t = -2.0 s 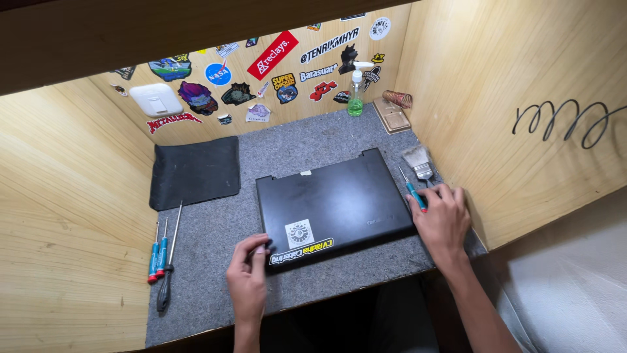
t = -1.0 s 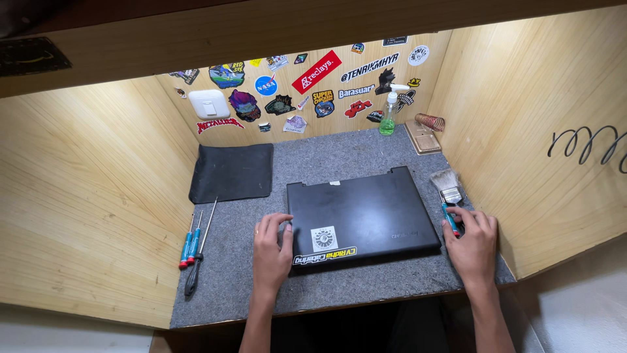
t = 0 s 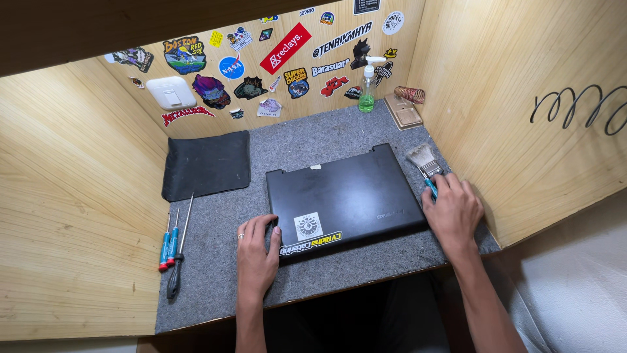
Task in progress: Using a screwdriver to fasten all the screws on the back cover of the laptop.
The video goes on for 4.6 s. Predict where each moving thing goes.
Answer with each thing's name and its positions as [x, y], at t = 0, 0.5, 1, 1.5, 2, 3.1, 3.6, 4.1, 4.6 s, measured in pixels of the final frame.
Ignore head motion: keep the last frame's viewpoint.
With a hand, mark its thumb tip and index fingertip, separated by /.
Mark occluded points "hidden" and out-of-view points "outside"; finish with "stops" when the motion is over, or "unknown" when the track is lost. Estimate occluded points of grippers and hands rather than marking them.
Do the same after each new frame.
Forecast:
black ASUS laptop: hidden hidden hidden hidden hidden hidden hidden [544, 318] [437, 282]
left hand: [277, 235]/[276, 224] [279, 235]/[278, 223] [279, 234]/[278, 223] [276, 236]/[276, 225] [275, 236]/[275, 225] [278, 245]/[277, 232] [276, 245]/[276, 231] outside/[465, 321] [376, 334]/[391, 318]
right hand: [430, 194]/[436, 188] [438, 177]/[430, 180] [430, 184]/[432, 183] [422, 189]/[429, 188] [429, 186]/[432, 188] [433, 192]/[425, 178] [430, 186]/[425, 182] [437, 182]/[431, 179] [440, 184]/[433, 180]

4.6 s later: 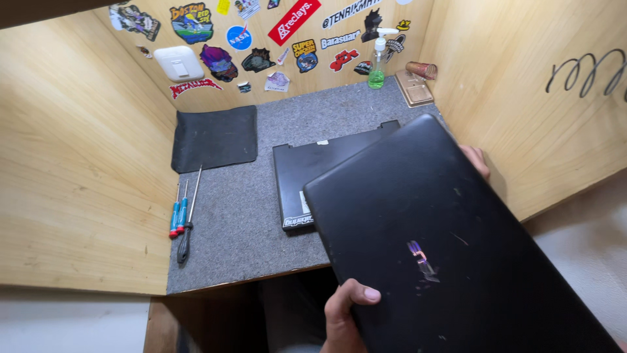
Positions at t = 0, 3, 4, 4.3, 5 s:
black ASUS laptop: [436, 250] [322, 226] [324, 181] stops
left hand: [374, 296]/[389, 283] [309, 272]/[319, 248] [261, 200]/[256, 194] [271, 208]/[255, 193] [321, 227]/[325, 215]
right hand: [446, 159]/[439, 154] [538, 279]/[537, 236] [383, 168]/[387, 157] [387, 169]/[391, 158] [378, 231]/[387, 166]

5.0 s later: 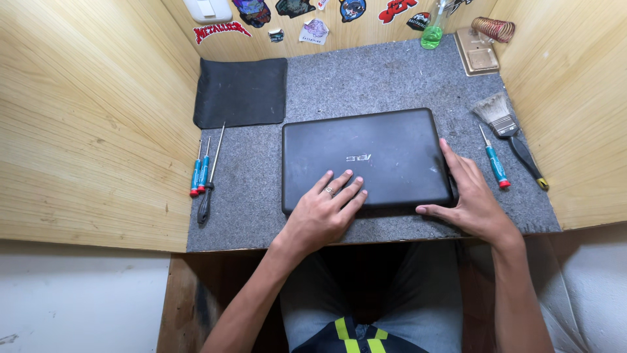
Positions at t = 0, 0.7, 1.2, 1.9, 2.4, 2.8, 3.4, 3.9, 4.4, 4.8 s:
black ASUS laptop: [364, 162] [371, 157] [362, 126] [358, 121] stops
left hand: [356, 207]/[362, 195] [362, 179]/[372, 168] [345, 22]/[345, 28] [275, 97]/[281, 114] [277, 92]/[282, 112] [278, 94]/[273, 116] [279, 95]/[288, 107] [278, 95]/[288, 104] [289, 97]/[294, 100] [293, 126]/[287, 110]
right hand: [419, 219]/[441, 146] [426, 211]/[455, 139] [427, 212]/[448, 152] [427, 211]/[446, 153] [427, 210]/[443, 154] [427, 209]/[443, 154] [411, 117]/[412, 113] [399, 112]/[418, 102] [417, 110]/[452, 77] [417, 110]/[448, 83]

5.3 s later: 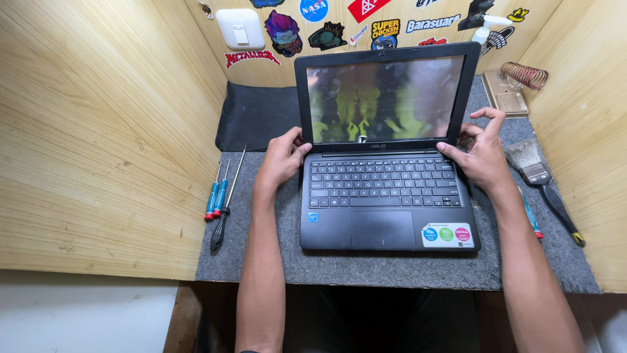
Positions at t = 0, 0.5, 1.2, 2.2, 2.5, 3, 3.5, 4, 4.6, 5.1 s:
black ASUS laptop: [381, 155] [382, 157] [380, 156] [383, 154] [382, 154] [382, 155] [384, 166] [388, 192] [392, 199] [390, 203]
left hand: [313, 151]/[307, 151] [315, 156]/[308, 150] [324, 157]/[306, 150] [345, 152]/[305, 127] [325, 152]/[308, 129] [315, 155]/[312, 134] [314, 158]/[315, 142] [308, 164]/[323, 156] [299, 189]/[305, 178] [297, 249]/[315, 231]
right hand: [441, 150]/[474, 126] [438, 155]/[448, 132] [439, 154]/[451, 132] [426, 147]/[458, 134] [433, 150]/[453, 132] [441, 153]/[451, 138] [442, 154]/[452, 141] [464, 164]/[456, 159] [509, 181]/[506, 169] [496, 253]/[482, 244]

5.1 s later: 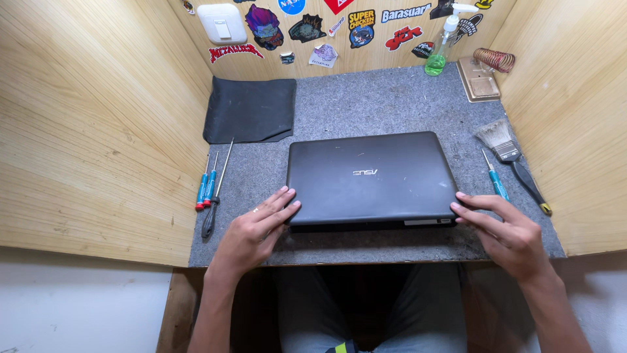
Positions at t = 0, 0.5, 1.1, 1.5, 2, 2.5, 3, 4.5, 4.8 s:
black ASUS laptop: [370, 180] [370, 182] [390, 166] [472, 123] [326, 185] [376, 185] [379, 183] stops
small teal screwdriver with red cap: hidden hidden hidden hidden hidden hidden hidden [508, 177] [371, 218]
left hand: [285, 229]/[301, 209] [299, 232]/[310, 216] [345, 206]/[336, 184] [394, 163]/[403, 151] [261, 168]/[275, 178] [308, 179]/[291, 201] [317, 234]/[306, 195] [315, 233]/[298, 195] [363, 236]/[363, 223]
right hand: [469, 222]/[456, 213] [451, 226]/[458, 195] [455, 186]/[457, 163] [524, 127]/[543, 68] [363, 208]/[363, 168] [437, 200]/[444, 161] [450, 243]/[457, 182] [506, 197]/[510, 193] [380, 242]/[383, 230]

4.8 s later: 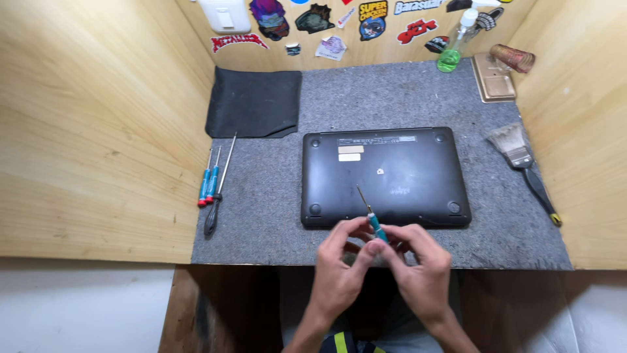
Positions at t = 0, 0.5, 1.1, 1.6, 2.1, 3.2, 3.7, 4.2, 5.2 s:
small teal screwdriver with red cap: [375, 223] [301, 204] [306, 217] [312, 211] [421, 207] hidden hidden hidden hidden
left hand: [366, 240]/[366, 225] [302, 217]/[314, 207] [317, 217]/[320, 225] [321, 219]/[324, 207] [416, 201]/[408, 203] [428, 215]/[436, 202] [449, 203]/[466, 180] [441, 202]/[444, 189] [451, 209]/[465, 191]
right hand: [383, 244]/[387, 232] [426, 217]/[442, 183] [431, 217]/[447, 179] [427, 235]/[436, 183] [431, 236]/[445, 179] [431, 235]/[448, 181] [430, 220]/[443, 208] [434, 216]/[442, 193] [445, 210]/[445, 202]

